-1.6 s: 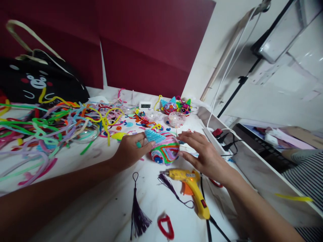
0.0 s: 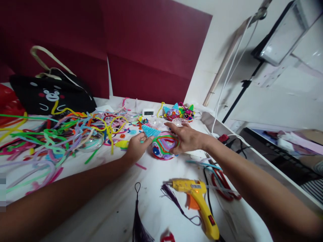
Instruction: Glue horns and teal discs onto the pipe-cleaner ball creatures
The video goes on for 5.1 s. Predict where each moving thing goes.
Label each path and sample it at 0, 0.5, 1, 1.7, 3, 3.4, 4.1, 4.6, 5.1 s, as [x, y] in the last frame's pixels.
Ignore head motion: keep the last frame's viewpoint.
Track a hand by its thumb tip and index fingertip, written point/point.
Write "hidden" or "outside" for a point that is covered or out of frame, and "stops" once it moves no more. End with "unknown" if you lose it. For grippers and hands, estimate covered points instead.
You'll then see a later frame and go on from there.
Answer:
multicolored pipe-cleaner ball with blue horns: [164, 146] [161, 144] [161, 146] [160, 148] [158, 149] [157, 149] stops
yellow hot glue gun: [197, 193] [197, 193] [197, 194] [197, 193] [203, 171] [213, 166] [201, 164] [193, 163] [193, 158]
small teal disc: [143, 139] [140, 141] [141, 142] [142, 142] [142, 146] stops
left hand: [153, 137]/[144, 143] [150, 139]/[142, 144] [151, 139]/[147, 144] [151, 141]/[148, 145] [148, 146]/[146, 146] [149, 145]/[144, 146] [149, 145]/[144, 145] [150, 145]/[147, 146] [151, 144]/[151, 144]
right hand: [172, 151]/[165, 125] [179, 149]/[174, 128] [199, 195]/[200, 190] [198, 208]/[207, 214] [212, 190]/[208, 178] [213, 187]/[213, 175] unknown

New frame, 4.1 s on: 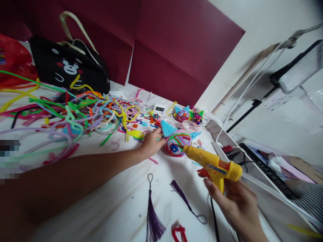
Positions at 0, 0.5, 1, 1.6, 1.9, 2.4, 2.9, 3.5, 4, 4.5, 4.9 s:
yellow hot glue gun: [219, 167] [210, 164] [212, 159] [210, 158] [211, 160] [211, 161] [214, 162] [217, 158] [210, 157] [213, 159] [220, 161]
left hand: [163, 140]/[160, 139] [164, 140]/[162, 140] [165, 139]/[165, 139] [162, 139]/[164, 136] [160, 139]/[163, 134] [162, 139]/[163, 135] [163, 143]/[164, 136] [167, 142]/[167, 136] [167, 142]/[167, 136] [159, 141]/[166, 133] [162, 139]/[163, 131]

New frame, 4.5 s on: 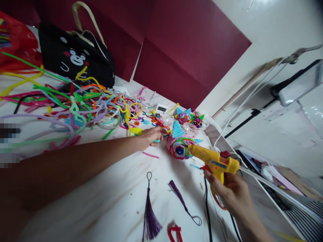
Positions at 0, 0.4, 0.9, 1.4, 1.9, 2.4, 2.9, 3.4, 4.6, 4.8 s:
yellow hot glue gun: [215, 162] [219, 164] [216, 165] [213, 158] [213, 160] [209, 162] [214, 170] [224, 171] [220, 171] [220, 171]
small teal disc: [157, 141] [162, 137] [155, 141] [156, 144] [157, 148] [158, 152] [174, 153] [186, 147] stops
left hand: [160, 140]/[167, 133] [163, 139]/[164, 131] [160, 139]/[161, 136] [169, 146]/[166, 138] [169, 142]/[167, 137] [161, 157]/[167, 147] [180, 157]/[174, 152] [189, 150]/[183, 155] [184, 149]/[181, 160] [184, 148]/[181, 159]
right hand: [205, 172]/[204, 170] [209, 176]/[207, 171] [205, 174]/[203, 172] [202, 167]/[201, 167] [204, 169]/[200, 163] [201, 172]/[197, 167] [206, 180]/[203, 181] [216, 180]/[206, 174] [213, 177]/[204, 176] [213, 178]/[204, 177]

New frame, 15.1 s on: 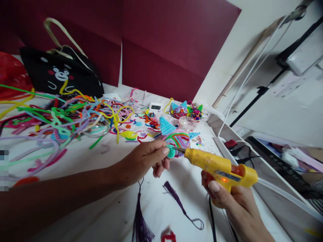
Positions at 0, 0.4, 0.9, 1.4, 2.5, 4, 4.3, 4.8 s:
yellow hot glue gun: [222, 171] [222, 172] [221, 172] [223, 171] [224, 171] [193, 186] [189, 194] [189, 191]
small teal disc: [171, 152] [169, 148] [169, 147] [170, 151] [170, 151] [154, 133] [156, 139] [155, 138]
left hand: [170, 149]/[168, 166] [170, 146]/[167, 162] [169, 145]/[166, 159] [170, 147]/[167, 163] [170, 148]/[167, 165] [154, 133]/[150, 140] [157, 139]/[153, 143] [157, 140]/[153, 138]
right hand: [208, 182]/[203, 180] [210, 183]/[203, 181] [208, 182]/[203, 180] [209, 183]/[203, 180] [209, 183]/[203, 181] [186, 195]/[190, 204] [183, 204]/[191, 211] [184, 197]/[197, 207]

